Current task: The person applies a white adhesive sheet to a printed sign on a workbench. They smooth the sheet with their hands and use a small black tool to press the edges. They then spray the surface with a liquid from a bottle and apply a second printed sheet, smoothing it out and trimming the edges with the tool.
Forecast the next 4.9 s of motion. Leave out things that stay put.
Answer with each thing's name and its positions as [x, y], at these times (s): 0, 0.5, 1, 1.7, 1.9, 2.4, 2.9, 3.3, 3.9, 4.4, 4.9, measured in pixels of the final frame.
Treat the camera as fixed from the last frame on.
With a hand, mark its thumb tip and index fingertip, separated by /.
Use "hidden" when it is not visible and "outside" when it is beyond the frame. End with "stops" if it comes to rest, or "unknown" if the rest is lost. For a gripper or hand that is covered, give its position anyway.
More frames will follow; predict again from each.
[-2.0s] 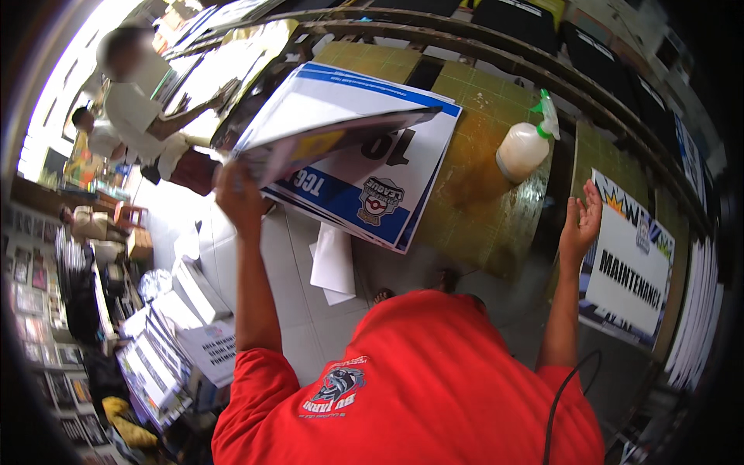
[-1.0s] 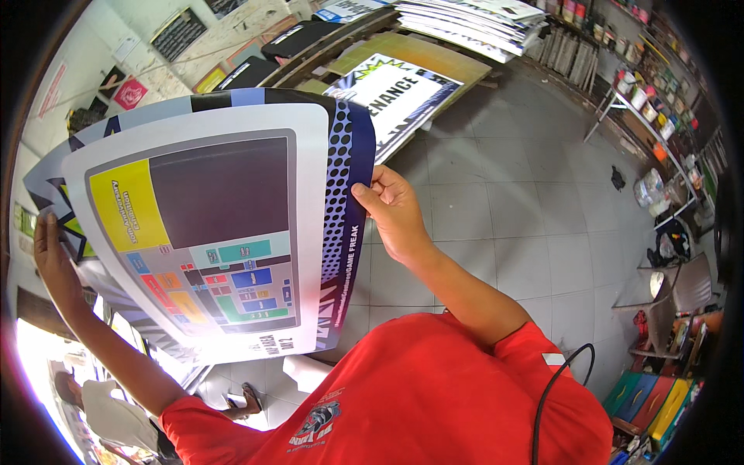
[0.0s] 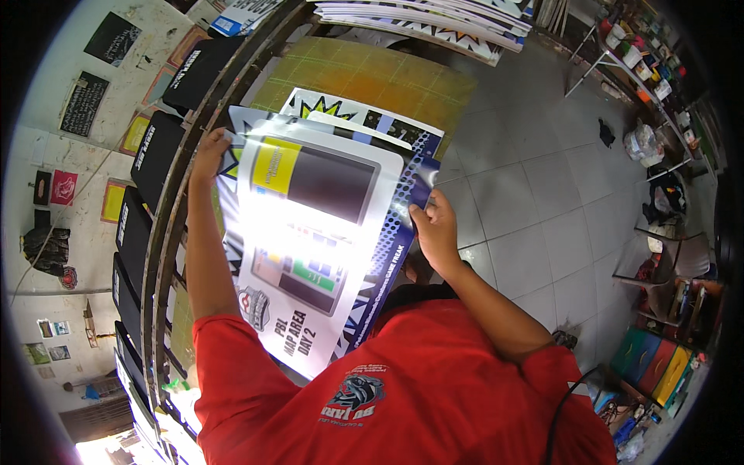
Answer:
printed map poster sheet: [316, 238] [325, 212] [322, 213] [327, 206] [330, 210] [328, 210] [329, 206] stops
left hand: [229, 138]/[232, 133] [261, 124]/[262, 126] [283, 114]/[283, 117] stops
right hand: [409, 209]/[415, 194] [429, 186]/[428, 187] [434, 187]/[436, 181] [440, 180]/[442, 185] [439, 180]/[441, 188] [437, 178]/[440, 185] [438, 173]/[443, 186] [438, 169]/[449, 178] [437, 171]/[445, 165] stops

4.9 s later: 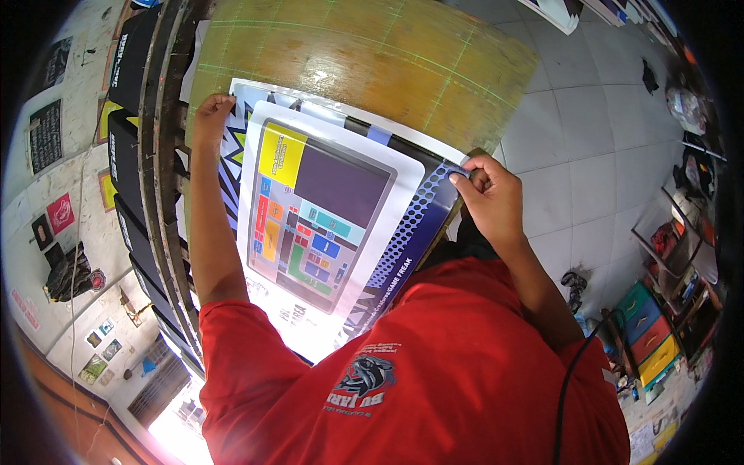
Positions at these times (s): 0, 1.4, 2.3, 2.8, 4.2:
left hand: [231, 98]/[233, 101] [241, 98]/[241, 99] [316, 126]/[319, 86] [363, 147]/[362, 123] [428, 171]/[423, 148]
right hand: [455, 179]/[465, 172] [462, 182]/[471, 178] [427, 175]/[447, 153] [427, 172]/[448, 160] [451, 181]/[465, 171]

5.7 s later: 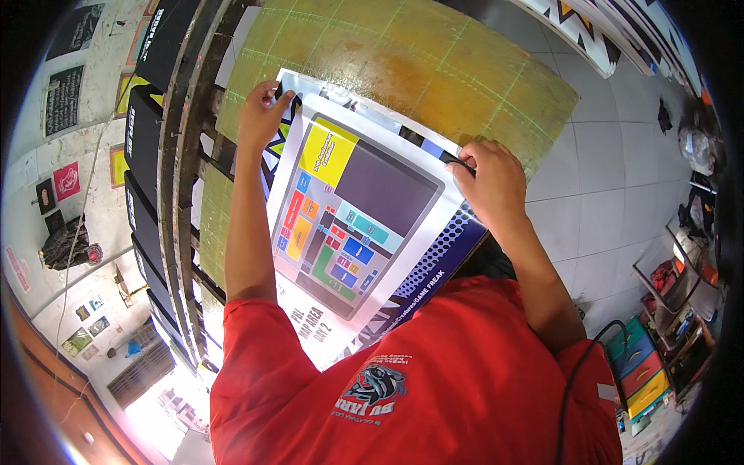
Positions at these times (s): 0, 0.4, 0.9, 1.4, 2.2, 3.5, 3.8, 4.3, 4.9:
printed map poster sheet: [346, 232] [355, 234] [360, 231] [367, 230] [357, 232] [347, 224] [345, 219] stops
left hand: [289, 96]/[275, 88] [296, 95]/[281, 92] [297, 91]/[283, 91] [300, 92]/[287, 93] [295, 94]/[291, 79] [456, 240]/[463, 199] [435, 255]/[430, 213] [432, 261]/[424, 219] [428, 259]/[423, 221]
right hand: [452, 167]/[464, 162] [456, 166]/[467, 166] [431, 148]/[443, 138] [398, 128]/[410, 119] [403, 125]/[410, 118] [497, 204]/[508, 183] [469, 247]/[473, 207] [468, 239]/[466, 198] [477, 224]/[466, 181]

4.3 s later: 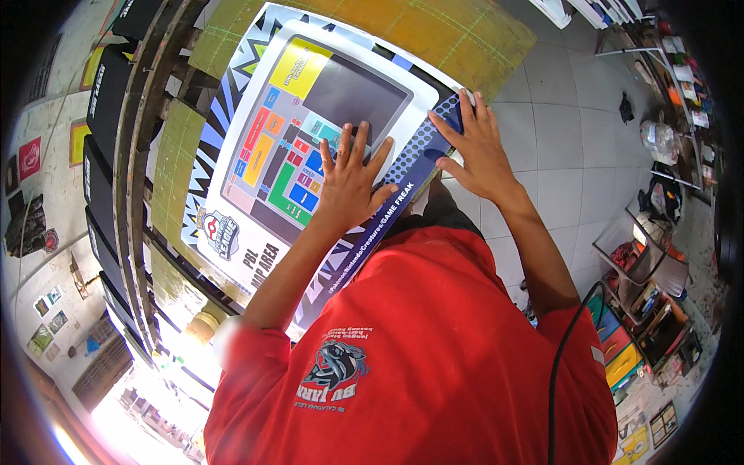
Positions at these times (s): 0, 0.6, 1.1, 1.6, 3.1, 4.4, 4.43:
printed map poster sheet: [305, 153] [305, 156] [299, 161] [309, 177] [296, 160] [323, 171] [321, 171]
left hand: [398, 184]/[389, 141] [394, 184]/[388, 143] [417, 158]/[394, 126] [413, 204]/[379, 207] [437, 274]/[438, 275] [379, 259]/[360, 259] [378, 259]/[359, 259]
right hand: [435, 160]/[432, 117] [443, 146]/[433, 101] [440, 119]/[415, 72] [385, 39]/[349, 20] unknown

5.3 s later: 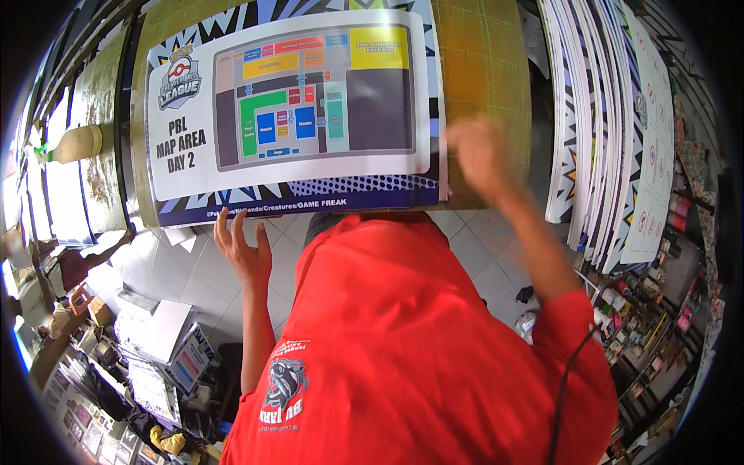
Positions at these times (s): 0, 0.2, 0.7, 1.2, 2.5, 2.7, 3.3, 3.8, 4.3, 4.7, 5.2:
printed map poster sheet: [291, 107] [290, 106] [294, 100] [297, 87] [253, 89] [253, 88] [259, 90] [281, 82] [286, 90] [283, 93] [288, 96]
small black tool: hidden hidden hidden [486, 200] [452, 170] [450, 169] [476, 220] [468, 232] [461, 217] [461, 218] [456, 224]
right hand: [460, 141]/[448, 140] [448, 16]/[442, 11] [440, 117]/[429, 113] [485, 192]/[482, 181] [440, 184]/[431, 175] [440, 183]/[431, 175] [446, 220]/[456, 219] [423, 207]/[450, 210] [420, 191]/[440, 195] [422, 193]/[435, 195] [418, 201]/[432, 203]

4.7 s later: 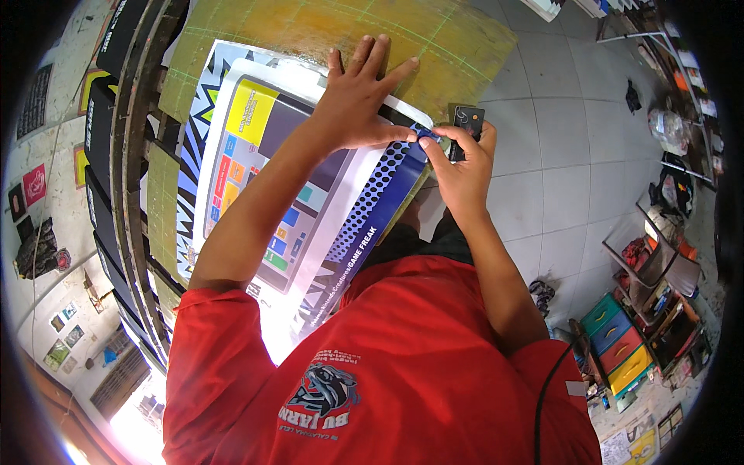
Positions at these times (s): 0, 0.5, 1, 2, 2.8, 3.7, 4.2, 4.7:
small black tool: [466, 128] [469, 138] [469, 131] [447, 128] [446, 120] stops
left hand: [409, 137]/[415, 64] [408, 144]/[412, 117] [413, 139]/[415, 116] [416, 140]/[424, 120] [419, 128]/[422, 123] [415, 131]/[417, 129] [418, 132]/[415, 129] [416, 130]/[420, 124]

